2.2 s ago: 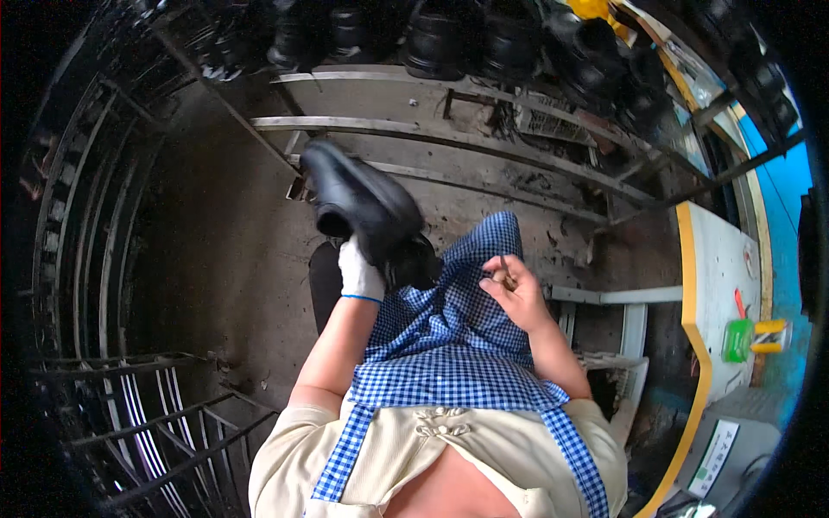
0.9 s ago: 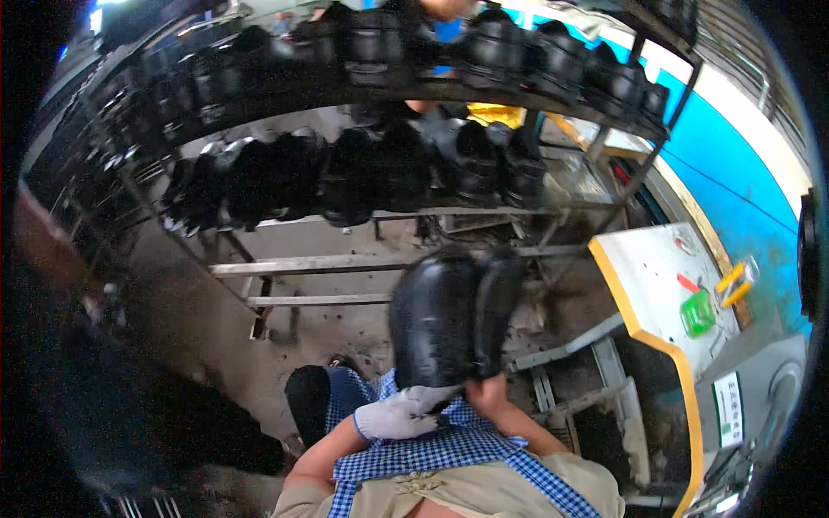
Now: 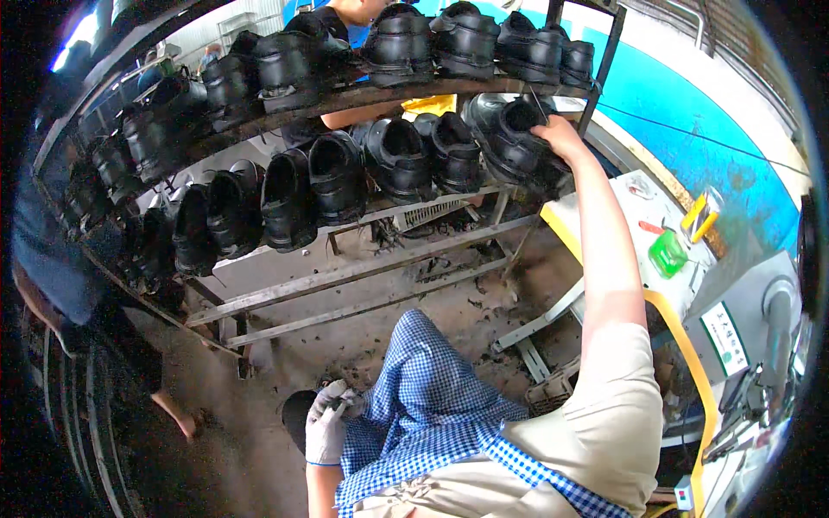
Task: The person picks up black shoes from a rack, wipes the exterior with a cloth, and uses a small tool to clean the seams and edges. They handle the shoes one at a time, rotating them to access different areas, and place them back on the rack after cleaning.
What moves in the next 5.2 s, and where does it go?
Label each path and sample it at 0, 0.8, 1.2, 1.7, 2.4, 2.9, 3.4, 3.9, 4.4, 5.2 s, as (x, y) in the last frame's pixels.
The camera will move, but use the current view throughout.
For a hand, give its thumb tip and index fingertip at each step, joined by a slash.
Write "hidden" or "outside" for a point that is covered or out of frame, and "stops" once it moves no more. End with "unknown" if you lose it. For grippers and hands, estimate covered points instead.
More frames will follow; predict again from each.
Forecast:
pair of black shoes: (88, 192) (88, 192) (88, 192) (99, 187) (86, 200) (156, 346) (245, 383) (262, 385) (132, 353) (114, 172)
small yellow-handled knife: (539, 109) (430, 274) (380, 346) (370, 342) (371, 344) (346, 342) (292, 337) (279, 322) (373, 322) (384, 341)
left hand: (344, 401)/(341, 384) (216, 368)/(207, 345) (55, 208)/(49, 186) (84, 171)/(75, 177) (77, 217)/(74, 224) (155, 402)/(150, 388) (243, 424)/(236, 403) (269, 441)/(248, 419) (139, 420)/(134, 407) (94, 164)/(84, 167)
right hand: (532, 132)/(538, 133) (426, 261)/(424, 261) (373, 347)/(374, 343) (368, 344)/(369, 339) (367, 346)/(367, 341) (363, 330)/(366, 330) (278, 355)/(251, 336) (267, 335)/(249, 325) (365, 330)/(360, 320) (376, 343)/(383, 340)

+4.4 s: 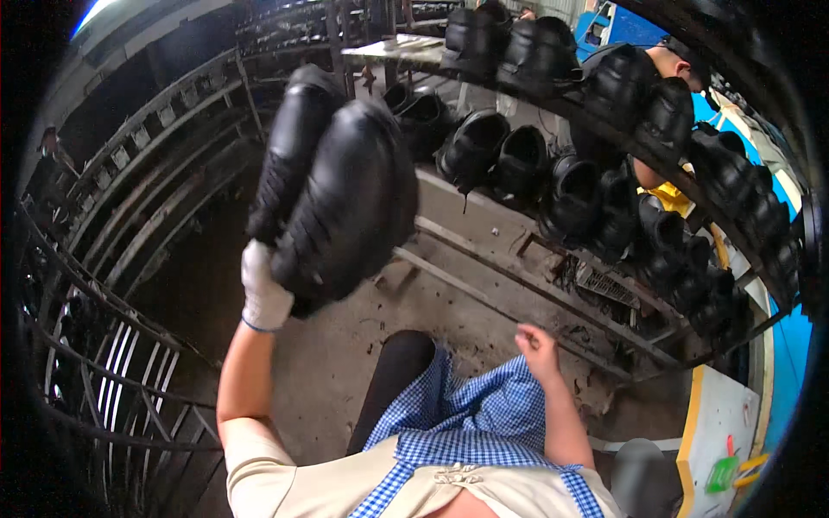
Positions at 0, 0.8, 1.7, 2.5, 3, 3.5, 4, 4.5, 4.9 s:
pair of black shoes: (332, 190) (415, 36) (431, 10) (431, 10) (431, 10) hidden hidden hidden hidden
black leather shoe: hidden hidden hidden hidden hidden (628, 370) (523, 383) (520, 392) (521, 392)
small yellow-handled knife: (526, 337) (515, 356) hidden hidden hidden (668, 394) (554, 393) (570, 411) (590, 394)
left hand: (274, 244)/(278, 229) (394, 13)/(378, 6) (442, 317)/(449, 291) (436, 363)/(442, 340) (474, 363)/(481, 347) (509, 384)/(524, 341) (506, 399)/(516, 383) (516, 407)/(525, 390) (512, 406)/(519, 391)
right hand: (515, 337)/(517, 326) (509, 352)/(514, 354) (787, 325)/(790, 313) unknown

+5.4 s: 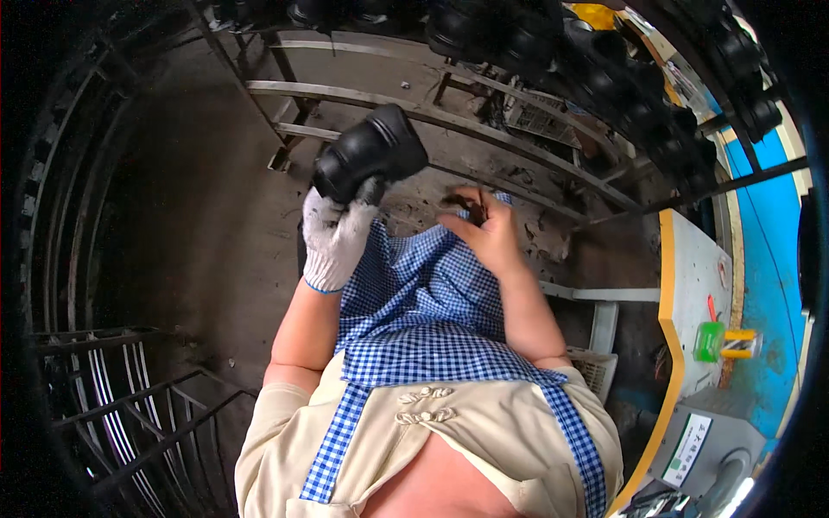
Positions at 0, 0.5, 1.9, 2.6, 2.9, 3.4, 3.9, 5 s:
black leather shoe: (370, 153) (389, 179) (397, 273) (372, 235) (348, 203) (397, 197) (437, 182) hidden
small yellow-handled knife: (466, 205) (469, 187) (446, 268) (461, 262) (466, 259) (510, 228) (547, 200) hidden
left hand: (379, 187)/(378, 168) (428, 277)/(438, 255) (434, 264)/(430, 207) (350, 196)/(343, 147) (242, 160)/(276, 141) (282, 168)/(298, 149) (318, 164)/(335, 151) (313, 175)/(329, 164)
right hand: (440, 219)/(452, 195) (470, 203)/(437, 206) (477, 248)/(479, 240) (463, 240)/(471, 227) (436, 286)/(456, 214) (458, 260)/(468, 201) (505, 226)/(501, 198) unknown

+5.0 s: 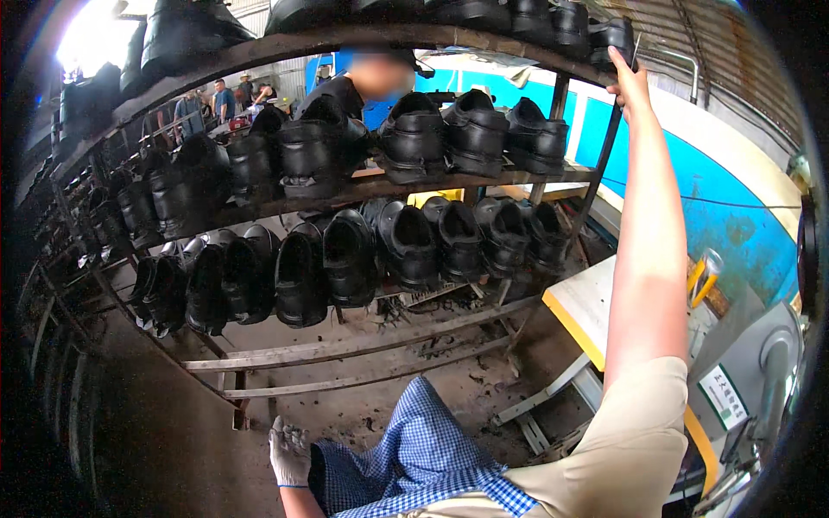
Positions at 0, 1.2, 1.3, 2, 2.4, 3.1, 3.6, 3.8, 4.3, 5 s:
black leather shoe: (610, 43) (593, 47) (593, 47) hidden hidden hidden hidden hidden hidden hidden
black leather shoe: (570, 28) (671, 97) (661, 186) (345, 452) (331, 451) (313, 434) (320, 420) (326, 417) (308, 435) (305, 431)
small yellow-handled knife: (636, 54) hidden hidden (376, 434) (379, 458) (407, 408) (392, 399) (387, 396) (368, 421) (339, 458)
left hand: (269, 430)/(277, 417) (274, 430)/(285, 416) (270, 435)/(284, 418) (339, 454)/(341, 437) (359, 466)/(353, 445) (322, 448)/(316, 431) (371, 478)/(371, 463) (365, 500)/(363, 476) (321, 466)/(321, 444) (328, 459)/(318, 442)
right hand: (606, 49)/(621, 62) (725, 160)/(724, 143) (744, 282)/(745, 229) (373, 463)/(358, 413) (369, 445)/(359, 436) (383, 422)/(380, 420) (385, 426)/(367, 415) (392, 430)/(374, 414) (369, 473)/(363, 434) (341, 449)/(329, 442)

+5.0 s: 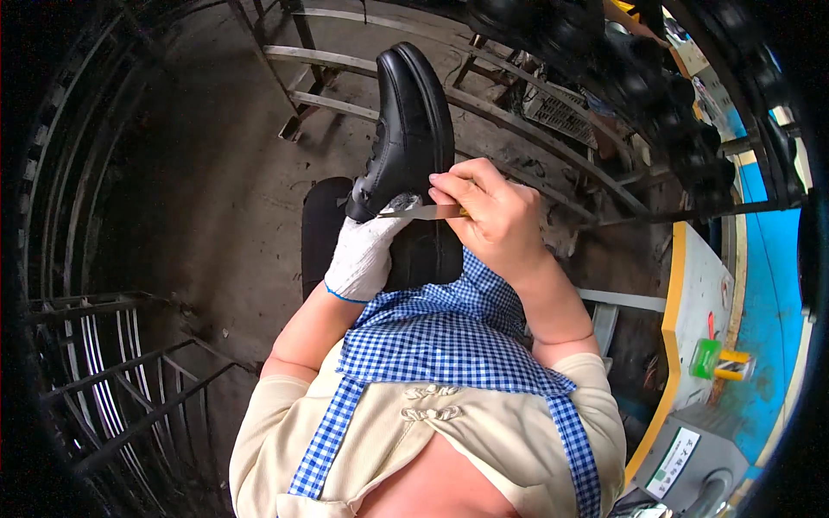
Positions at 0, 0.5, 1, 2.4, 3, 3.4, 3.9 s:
black leather shoe: (409, 155) (414, 139) (415, 153) (401, 174) (456, 177) (446, 186) (431, 195)
small yellow-handled knife: (434, 212) (427, 218) (440, 224) hidden (549, 193) (526, 207) (565, 192)
left hand: (409, 206)/(407, 179) (424, 217)/(418, 189) (419, 211)/(415, 183) (395, 179)/(407, 165) (427, 243)/(439, 217) (420, 242)/(430, 219) (400, 244)/(403, 216)
right hand: (441, 203)/(440, 185) (445, 206)/(450, 192) (445, 202)/(454, 193) (466, 238)/(475, 225) (492, 194)/(505, 151) (478, 204)/(510, 157) (523, 214)/(523, 198)

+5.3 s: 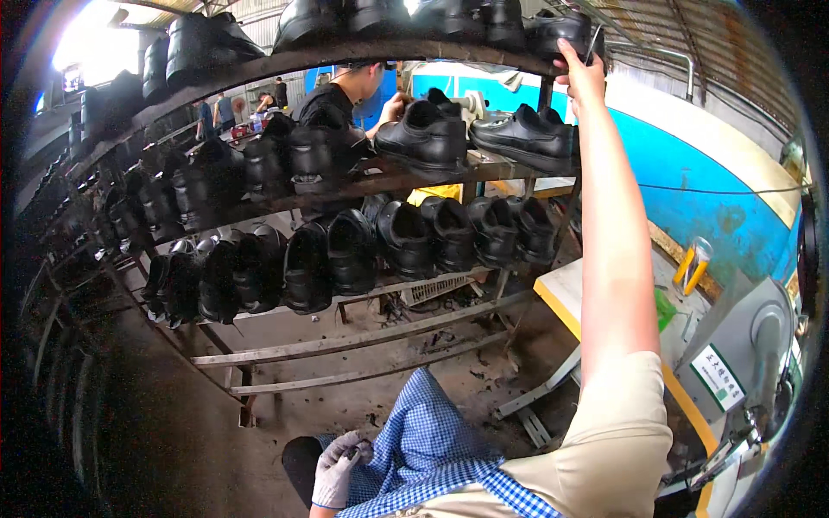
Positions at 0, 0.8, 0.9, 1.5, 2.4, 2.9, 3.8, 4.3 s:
black leather shoe: (504, 23) (536, 26) (549, 29) (363, 371) (331, 462) (347, 469) (306, 442) (327, 442)
small yellow-handled knife: (592, 47) (544, 204) (541, 212) (477, 340) (356, 436) (377, 456) (404, 423) hidden
left hand: (358, 450)/(358, 437) (365, 455)/(367, 444) (364, 454)/(367, 444) (302, 416)/(296, 395) (344, 448)/(332, 414) (376, 456)/(366, 419) (278, 424)/(260, 396) (249, 422)/(270, 405)
right hand: (555, 45)/(572, 54) (543, 42)/(574, 41) (562, 45)/(587, 46) (456, 357)/(440, 339) (365, 420)/(339, 420) (390, 432)/(385, 425) (399, 430)/(400, 419) (398, 461)/(377, 419)

